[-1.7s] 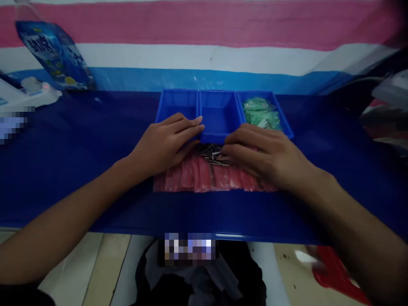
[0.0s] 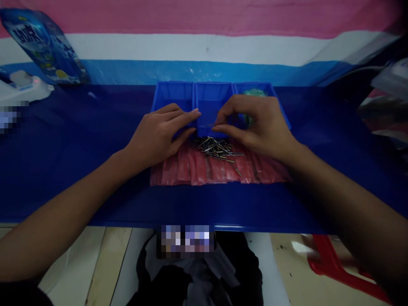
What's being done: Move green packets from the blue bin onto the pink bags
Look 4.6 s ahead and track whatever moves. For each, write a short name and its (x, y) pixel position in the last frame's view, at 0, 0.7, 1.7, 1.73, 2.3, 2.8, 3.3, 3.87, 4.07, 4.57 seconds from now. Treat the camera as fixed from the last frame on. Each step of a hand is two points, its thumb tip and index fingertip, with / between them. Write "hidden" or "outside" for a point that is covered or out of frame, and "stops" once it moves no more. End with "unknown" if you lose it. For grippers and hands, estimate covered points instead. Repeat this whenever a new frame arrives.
left hand: (195, 131)/(201, 116) (195, 130)/(201, 122) (195, 130)/(201, 123) (195, 131)/(201, 123) (196, 130)/(202, 122) (196, 130)/(202, 121) (192, 128)/(202, 122) (195, 130)/(202, 124) stops
right hand: (212, 128)/(217, 129) (202, 132)/(212, 129) (219, 133)/(219, 130) (219, 133)/(218, 128) (214, 138)/(222, 133) (195, 138)/(203, 132) (190, 131)/(205, 136) (213, 127)/(205, 128) (206, 135)/(196, 137) (185, 100)/(216, 125)

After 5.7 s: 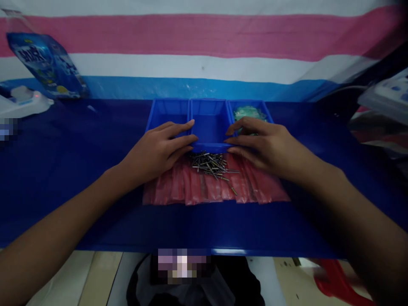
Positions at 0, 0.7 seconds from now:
right hand: (232, 149)/(224, 149) (253, 143)/(236, 116)

